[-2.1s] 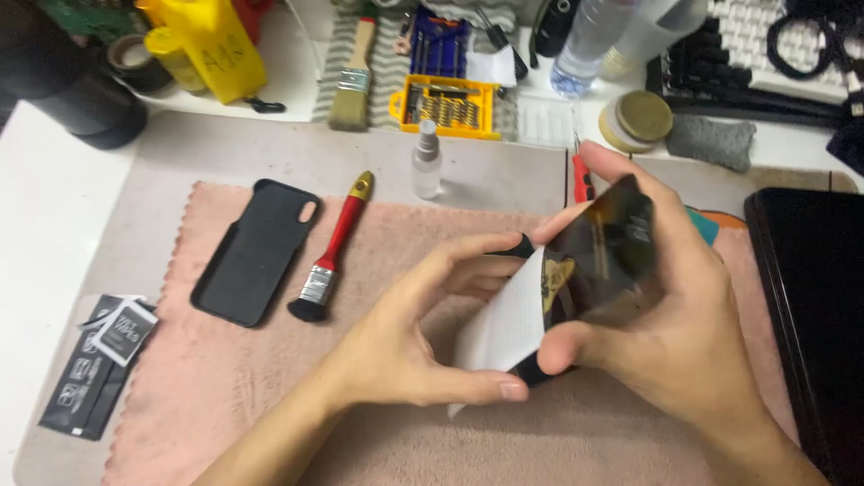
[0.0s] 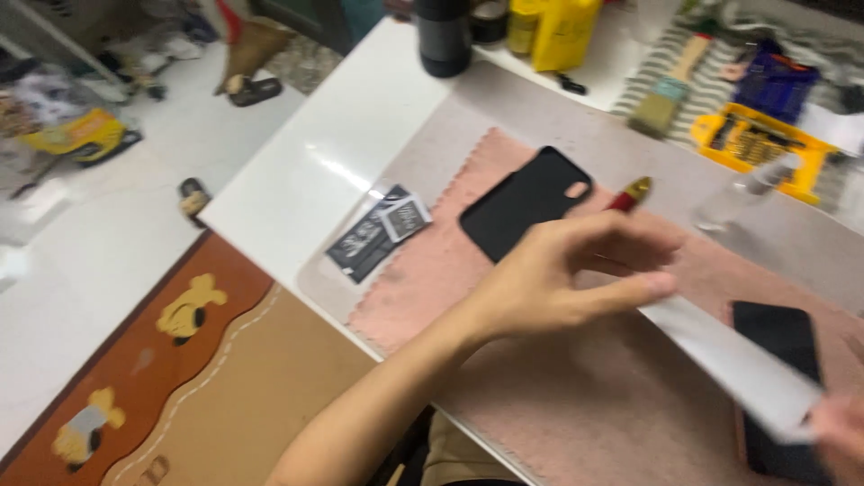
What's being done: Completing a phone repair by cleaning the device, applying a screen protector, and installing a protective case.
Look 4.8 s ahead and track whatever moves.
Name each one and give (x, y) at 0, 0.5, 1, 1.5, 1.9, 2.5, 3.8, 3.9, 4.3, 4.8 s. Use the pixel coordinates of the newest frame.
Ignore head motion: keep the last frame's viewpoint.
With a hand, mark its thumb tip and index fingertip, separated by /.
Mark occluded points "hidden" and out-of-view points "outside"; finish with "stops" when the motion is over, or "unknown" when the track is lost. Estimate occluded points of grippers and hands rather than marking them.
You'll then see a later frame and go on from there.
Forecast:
white paper sleeve: (736, 362) (624, 382) (624, 382) (624, 382) (624, 382) (624, 382) (636, 358) (631, 361) (635, 362) (645, 324)
black instruction packet: (367, 243) (366, 230) (375, 226) (356, 201) (665, 275) (861, 439) outside stops
wet wipes sachet: (404, 219) (404, 219) (401, 212) (397, 187) (741, 294) outside outside stops
clear screen protector film: hidden hidden hidden hidden hidden hidden outside (863, 359) (856, 367) (860, 411)
left hand: (658, 291)/(672, 248) (388, 253)/(336, 205) (402, 254)/(342, 229) (384, 250)/(330, 199) (572, 369)/(566, 248) (730, 425)/(689, 311) (652, 387)/(664, 260) (639, 389)/(672, 260) (664, 388)/(665, 247) (660, 380)/(680, 234)

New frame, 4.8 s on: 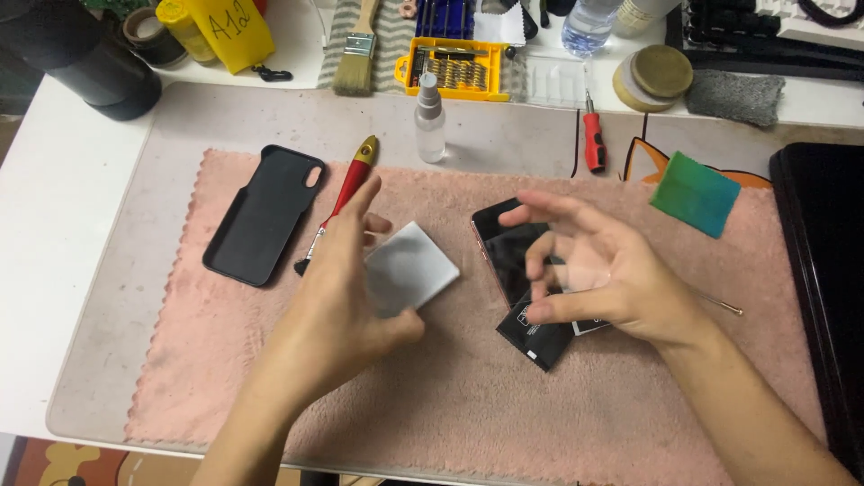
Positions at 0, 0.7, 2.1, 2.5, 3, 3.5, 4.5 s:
white paper sleeve: (405, 273) (424, 298) (413, 235) (397, 235) (393, 247) stops
clear screen protector film: (553, 263) (576, 270) (579, 277) (582, 281) (518, 249) (503, 252) hidden
left hand: (421, 320)/(377, 181) (441, 347)/(431, 237) (339, 210)/(439, 199) (335, 223)/(386, 207) (373, 262)/(380, 186) (368, 272)/(379, 189) (373, 265)/(386, 195)
right hand: (534, 320)/(518, 199) (608, 326)/(608, 192) (609, 317)/(608, 183) (647, 311)/(617, 192) (566, 277)/(603, 200) (501, 347)/(562, 188) (465, 355)/(497, 248)

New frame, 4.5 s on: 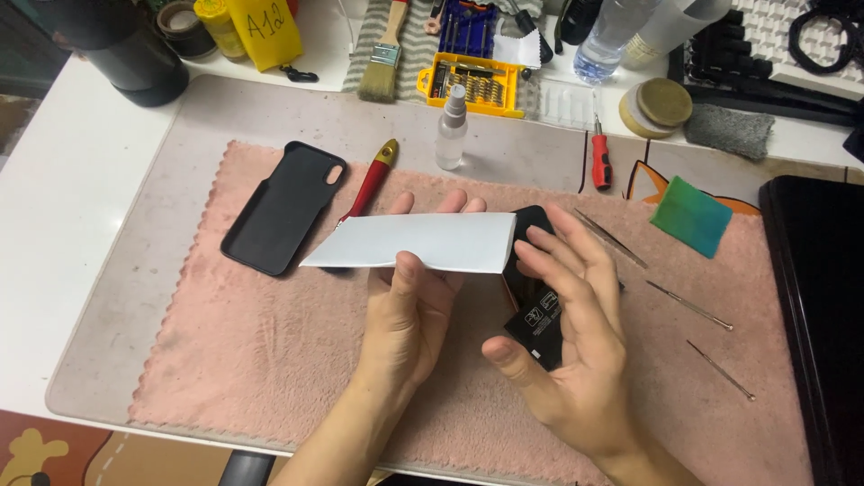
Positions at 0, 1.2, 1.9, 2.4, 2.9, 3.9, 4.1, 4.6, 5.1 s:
white paper sleeve: (416, 242) (443, 243) (449, 247) (452, 248) (448, 250) (448, 247) (454, 249) (447, 244) (458, 250)
black instruction packet: (543, 321) (543, 321) (543, 321) (557, 293) stops
wet wipes sachet: hidden (594, 314) (588, 317) (569, 305) (502, 298) (475, 267) (486, 276) (480, 277) (477, 257)
left hand: (405, 256)/(412, 195) (403, 233)/(466, 214) (387, 224)/(487, 228) (393, 225)/(479, 224) (414, 237)/(477, 219) (409, 224)/(490, 232) (420, 228)/(486, 232) (416, 229)/(484, 233) (400, 223)/(492, 233)
right hand: (492, 344)/(524, 247) (603, 326)/(602, 278) (594, 315)/(594, 304) (602, 314)/(615, 310) (524, 334)/(517, 321) (524, 291)/(498, 278) (513, 280)/(501, 273) (491, 291)/(495, 284) (582, 268)/(576, 248)

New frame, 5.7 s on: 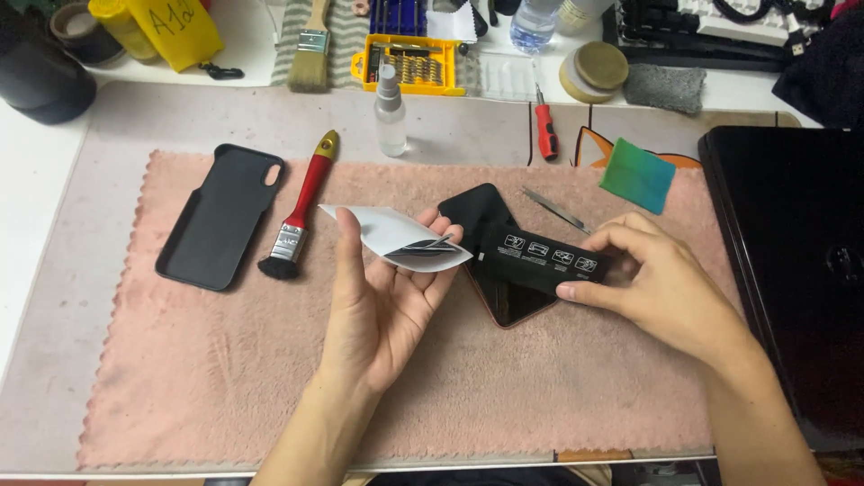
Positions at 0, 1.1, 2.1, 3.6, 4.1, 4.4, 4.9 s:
white paper sleeve: (401, 238) (409, 241) (417, 244) (421, 244) (277, 228) (20, 266) (55, 256)
black phone case: (220, 217) (220, 217) (220, 217) (220, 217) (220, 217) (220, 217) (191, 238)
black instruction packet: (540, 261) (534, 296) (466, 272) hidden hidden hidden hidden
left hand: (339, 218)/(434, 214) (367, 225)/(419, 218) (386, 231)/(424, 218) (389, 230)/(432, 216) (190, 230)/(293, 189) outside/(34, 246) (95, 288)/outside
right hand: (564, 291)/(573, 260) (611, 289)/(573, 290) (505, 270)/(504, 269) (486, 277)/(466, 259) (439, 220)/(427, 214) (227, 293)/(220, 273) (192, 319)/(200, 311)

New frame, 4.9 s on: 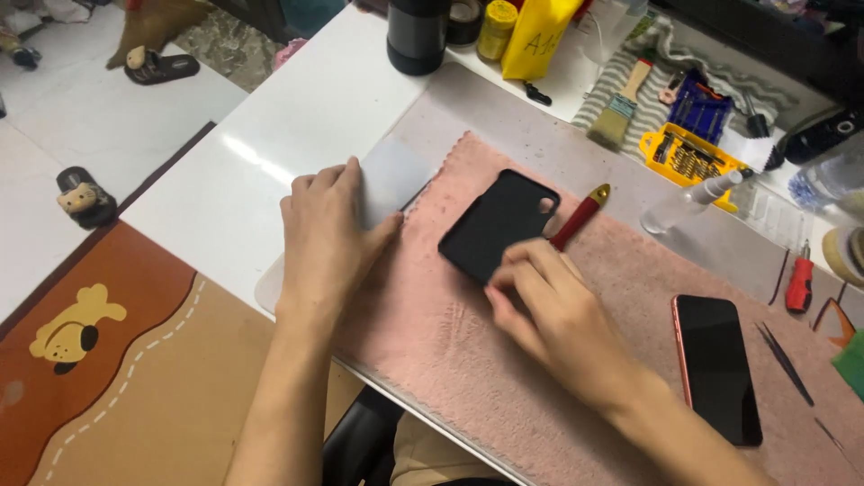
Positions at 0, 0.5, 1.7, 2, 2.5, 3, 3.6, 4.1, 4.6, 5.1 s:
white paper sleeve: (385, 182) (375, 199) stops
coral smartphone: (717, 369) (717, 369) (711, 365) (728, 365) (756, 403) (789, 414) (785, 415) (774, 409) (764, 420) (716, 392)
black phone case: (498, 225) (645, 322) (622, 322) (626, 324) (635, 331) (635, 337) (647, 334) (640, 334) (670, 355) (726, 399)
left hand: (397, 220)/(353, 159) (618, 285)/(645, 312) (599, 282)/(667, 278) (633, 294)/(618, 258) (638, 295)/(648, 277) (628, 292)/(644, 289) (651, 314)/(616, 270) (631, 309)/(615, 286) (678, 340)/(638, 272) (753, 394)/(695, 297)
right hand: (494, 295)/(499, 291) (692, 437)/(701, 415) (687, 374)/(760, 321) (696, 381)/(778, 323) (758, 407)/(809, 346) (832, 411)/(811, 361) (832, 415)/(806, 363) (818, 411)/(813, 368) (783, 443)/(840, 384) (739, 452)/(806, 388)

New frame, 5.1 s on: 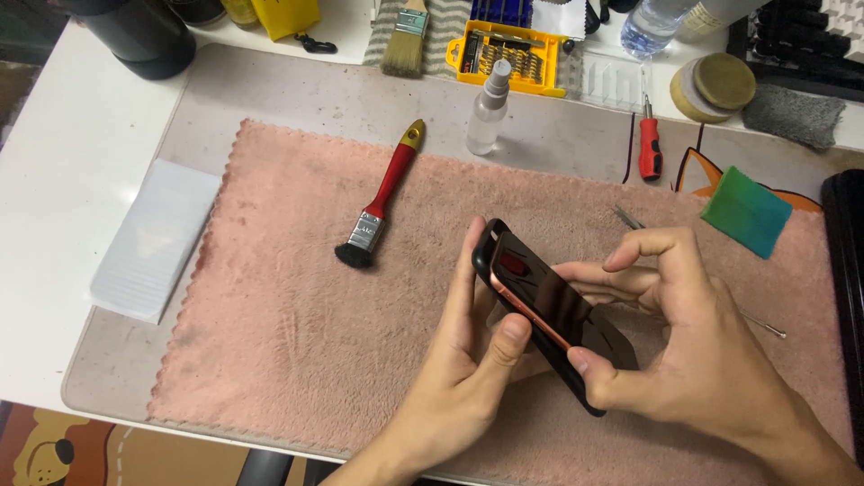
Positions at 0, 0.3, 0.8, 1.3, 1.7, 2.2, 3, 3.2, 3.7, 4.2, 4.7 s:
coral smartphone: (551, 308) (559, 320) (520, 301) (519, 297) (508, 286) (496, 280) (520, 284) (547, 262) (557, 267) (553, 247) (579, 237)
black phone case: (543, 319) (555, 326) (520, 302) (519, 299) (508, 287) (496, 282) (520, 284) (547, 264) (557, 267) (553, 247) (579, 237)
left hand: (521, 322)/(478, 224) (537, 332)/(504, 231) (481, 286)/(470, 226) (465, 272)/(480, 248) (454, 266)/(460, 226) (450, 270)/(435, 207) (454, 177)/(566, 204) (505, 159)/(603, 190) (531, 168)/(619, 204) (518, 158)/(605, 196) (554, 170)/(572, 178)
right hand: (576, 365)/(616, 276) (569, 368)/(605, 276) (594, 323)/(592, 262) (621, 330)/(573, 317) (604, 331)/(571, 293) (551, 368)/(547, 287) (615, 384)/(589, 265) (651, 302)/(647, 226) (666, 203)/(641, 169) (641, 225)/(626, 196) (587, 285)/(591, 227)

